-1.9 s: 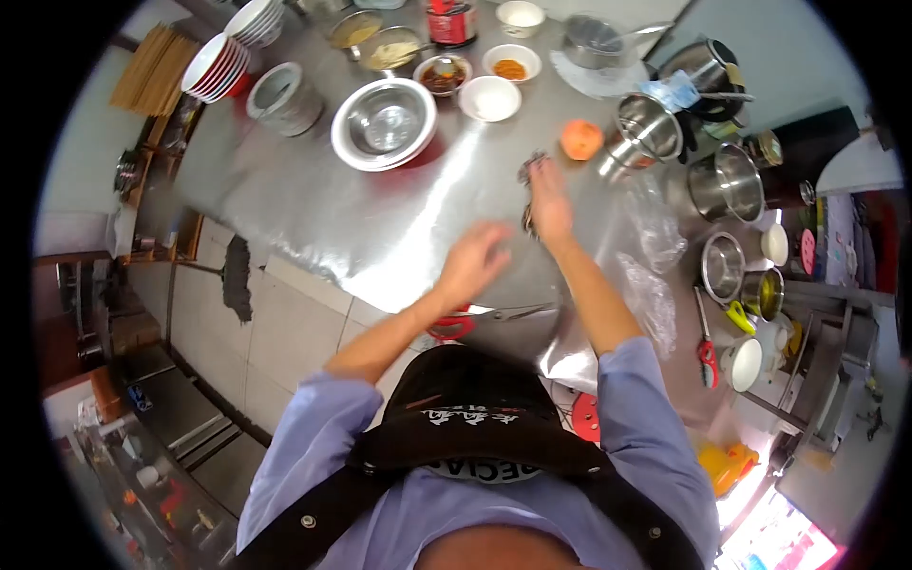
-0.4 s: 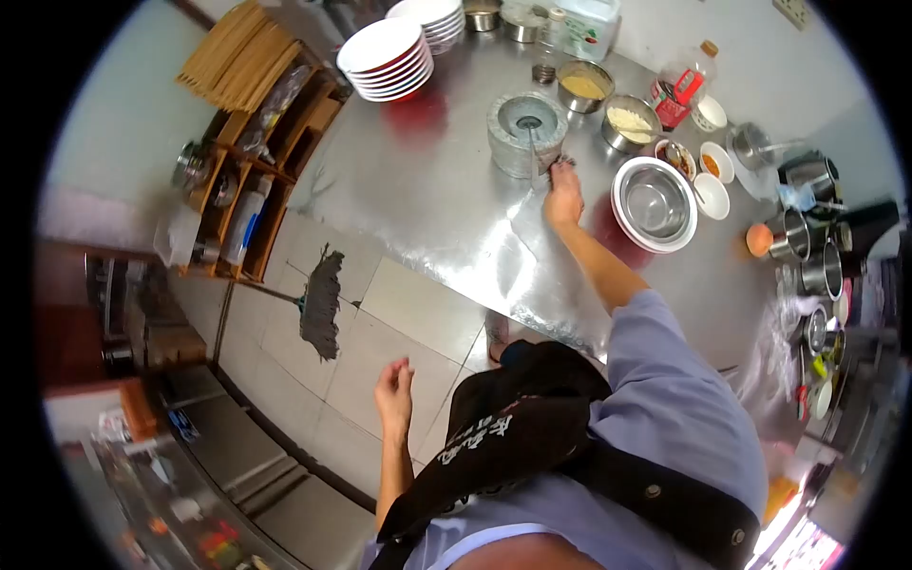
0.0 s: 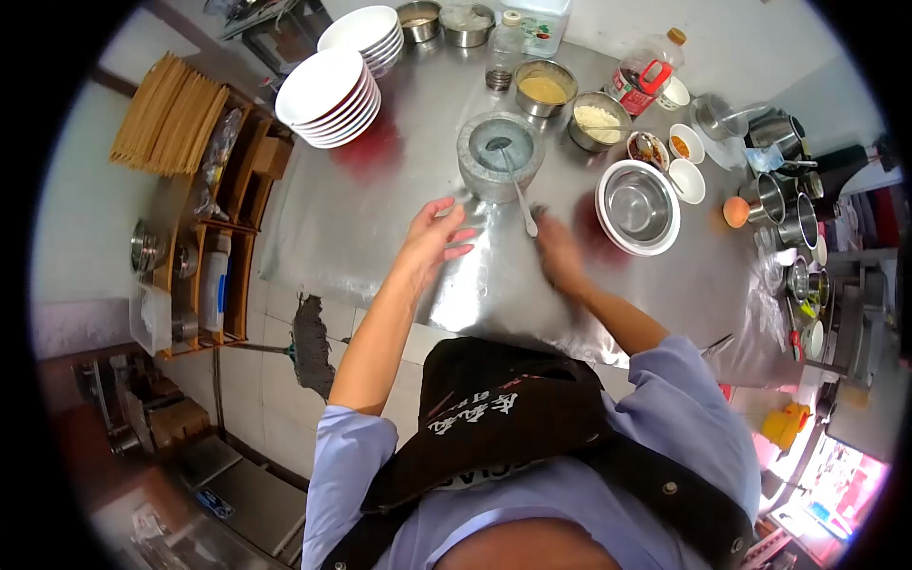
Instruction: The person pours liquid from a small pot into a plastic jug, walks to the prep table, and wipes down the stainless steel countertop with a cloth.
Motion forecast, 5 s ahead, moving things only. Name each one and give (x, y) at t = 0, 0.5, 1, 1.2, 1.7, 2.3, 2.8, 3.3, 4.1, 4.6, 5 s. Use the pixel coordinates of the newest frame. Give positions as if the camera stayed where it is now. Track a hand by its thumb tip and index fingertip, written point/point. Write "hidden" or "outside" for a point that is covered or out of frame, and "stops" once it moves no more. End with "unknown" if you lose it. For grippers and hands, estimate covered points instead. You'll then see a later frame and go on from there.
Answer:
dark patterned cloth: (543, 224) (559, 182) (482, 104) (450, 85) (475, 144) (471, 184) (480, 101) (459, 95) (421, 87) (400, 129) (413, 63)
stone mortar with metal spoon: (500, 154) (495, 156) (374, 213) (344, 213) stops
left hand: (460, 205)/(454, 202) (483, 169)/(488, 171) (356, 228)/(370, 227) (331, 229)/(344, 230) (328, 218)/(344, 222) stops
right hand: (546, 244)/(537, 225) (554, 201)/(559, 181) (484, 119)/(480, 101) (449, 100)/(444, 85) (477, 166)/(473, 147) (476, 205)/(470, 184) (481, 118)/(476, 101) (458, 104)/(459, 94) (420, 102)/(418, 92) (409, 145)/(397, 132) (415, 82)/(408, 66)

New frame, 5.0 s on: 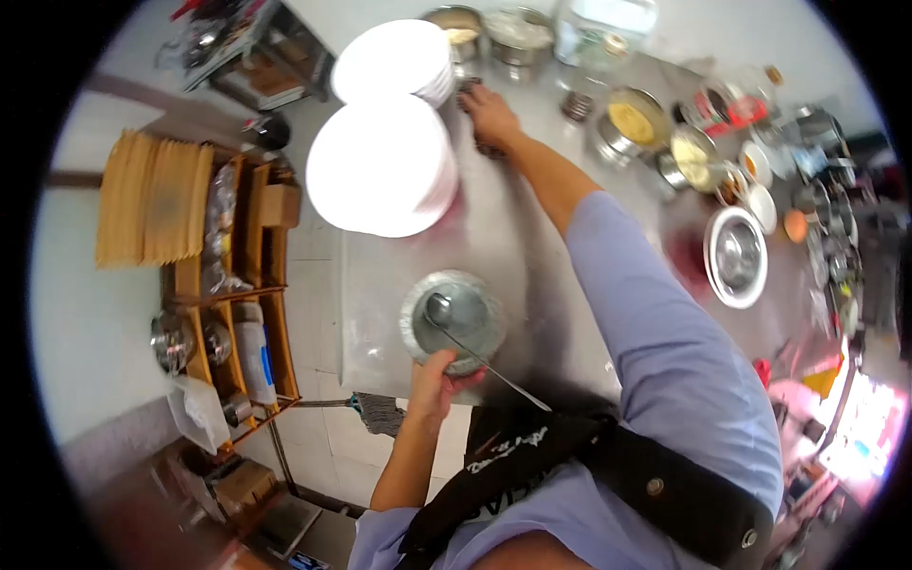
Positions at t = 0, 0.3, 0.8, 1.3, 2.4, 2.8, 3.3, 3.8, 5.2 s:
dark patterned cloth: (470, 97) (514, 228) (657, 254) (597, 310) (552, 392) (729, 367) (519, 373) (335, 388) (327, 166)
stone mortar with metal spoon: (452, 322) (453, 321) (486, 290) (566, 189) (581, 189) stops
left hand: (450, 353)/(454, 337) (454, 352)/(465, 342) (487, 324)/(488, 308) (578, 219)/(564, 218) (449, 413)/(446, 405) (414, 402)/(415, 399) (395, 439)/(397, 433) (359, 456)/(361, 451) (364, 365)/(341, 347)
right hand: (479, 122)/(464, 100) (532, 257)/(513, 234) (651, 272)/(655, 251) (598, 330)/(597, 310) (570, 407)/(557, 402) (735, 369)/(742, 353) (533, 393)/(518, 377) (355, 398)/(336, 391) (325, 188)/(324, 163)

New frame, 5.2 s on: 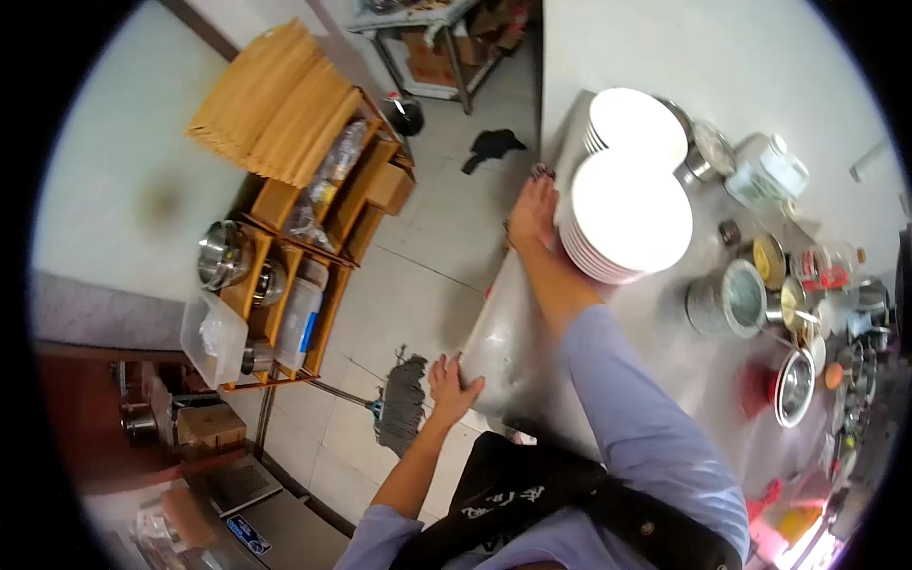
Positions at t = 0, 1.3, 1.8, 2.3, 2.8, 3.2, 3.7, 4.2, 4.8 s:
dark patterned cloth: (537, 182) (630, 436) (725, 511) (744, 547) (805, 495) (812, 486) (832, 441) (815, 444) (829, 486)
red-handled scissors: (778, 487) (778, 487) (778, 487) (778, 487) (781, 490) (780, 472) (788, 456) (790, 457) (791, 464)
left hand: (481, 383)/(459, 356) (428, 471)/(428, 459) (557, 505)/(555, 491) (689, 516)/(688, 510) (782, 506)/(790, 495) (783, 485)/(793, 474) (789, 465)/(796, 453) stops
right hand: (526, 201)/(534, 178) (618, 450)/(629, 436) (711, 522)/(717, 516) (749, 550)/(753, 544) (802, 497)/(809, 492) (807, 496)/(811, 488) (826, 452)/(832, 441) (810, 457)/(813, 447) (824, 489)/(828, 485)

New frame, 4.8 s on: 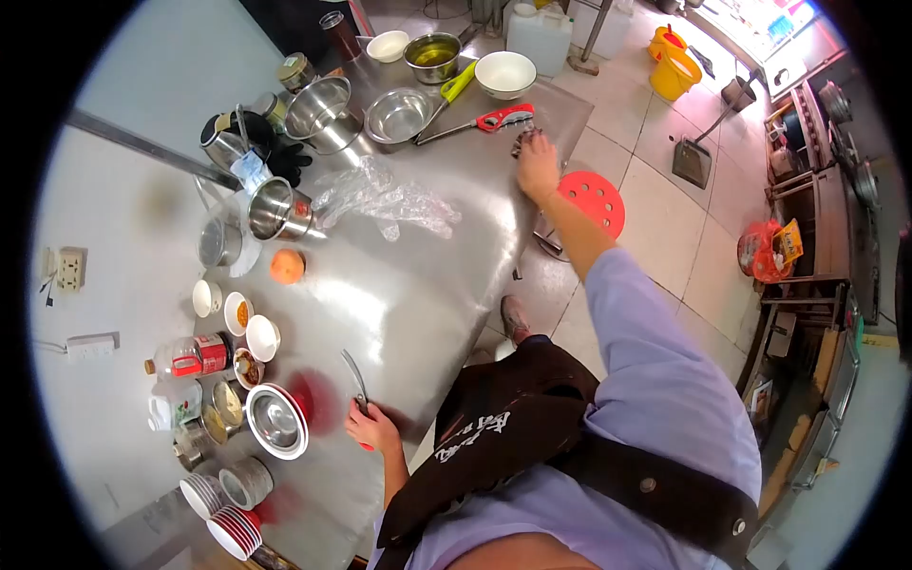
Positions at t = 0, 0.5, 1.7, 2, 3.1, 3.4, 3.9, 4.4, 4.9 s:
dark patterned cloth: (524, 142) (473, 163) (476, 107) (463, 115) (528, 135) (467, 101) (473, 99) (509, 113) (496, 114)
red long-neck lighter: (496, 120) (496, 120) (447, 189) (443, 195) (426, 207) stops
clear plastic glove: (413, 208) (413, 208) (413, 208) (413, 208) (388, 255) (393, 258) (396, 280) stops
left hand: (369, 408)/(352, 401) (368, 393)/(350, 388) (447, 196)/(448, 170) (443, 204)/(441, 177) (425, 239)/(420, 210) (421, 272)/(411, 243) (410, 311)/(396, 287) (413, 323)/(399, 299) (421, 340)/(409, 316)
right hand: (524, 160)/(522, 147) (485, 175)/(472, 165) (486, 119)/(476, 98) (470, 125)/(461, 117) (537, 151)/(526, 138) (464, 112)/(465, 100) (462, 107)/(464, 100) (520, 122)/(515, 112) (499, 131)/(492, 116)

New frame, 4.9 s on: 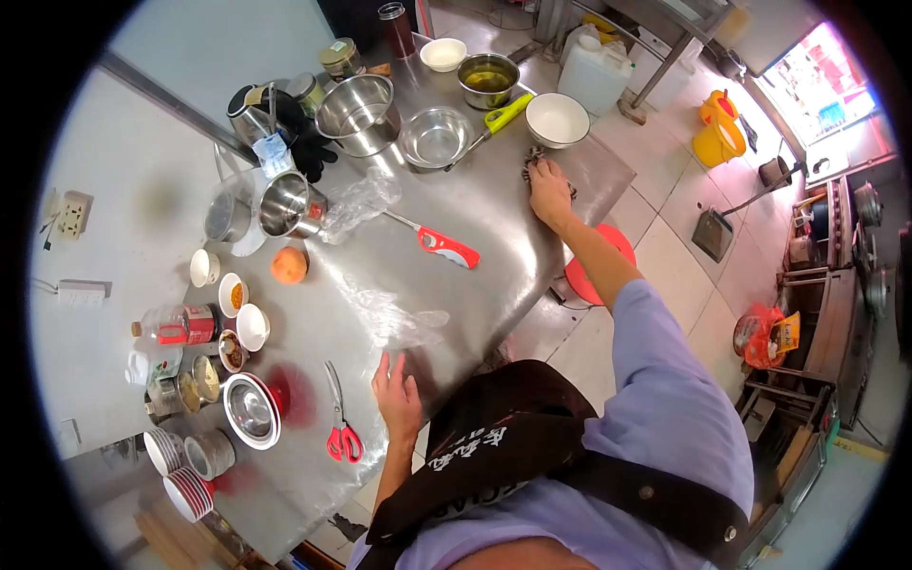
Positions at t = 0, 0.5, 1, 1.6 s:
dark patterned cloth: (537, 164) (518, 143) (514, 213) (609, 155)
right hand: (535, 182)/(532, 164) (507, 151)/(511, 145) (526, 223)/(518, 210) (607, 175)/(605, 154)

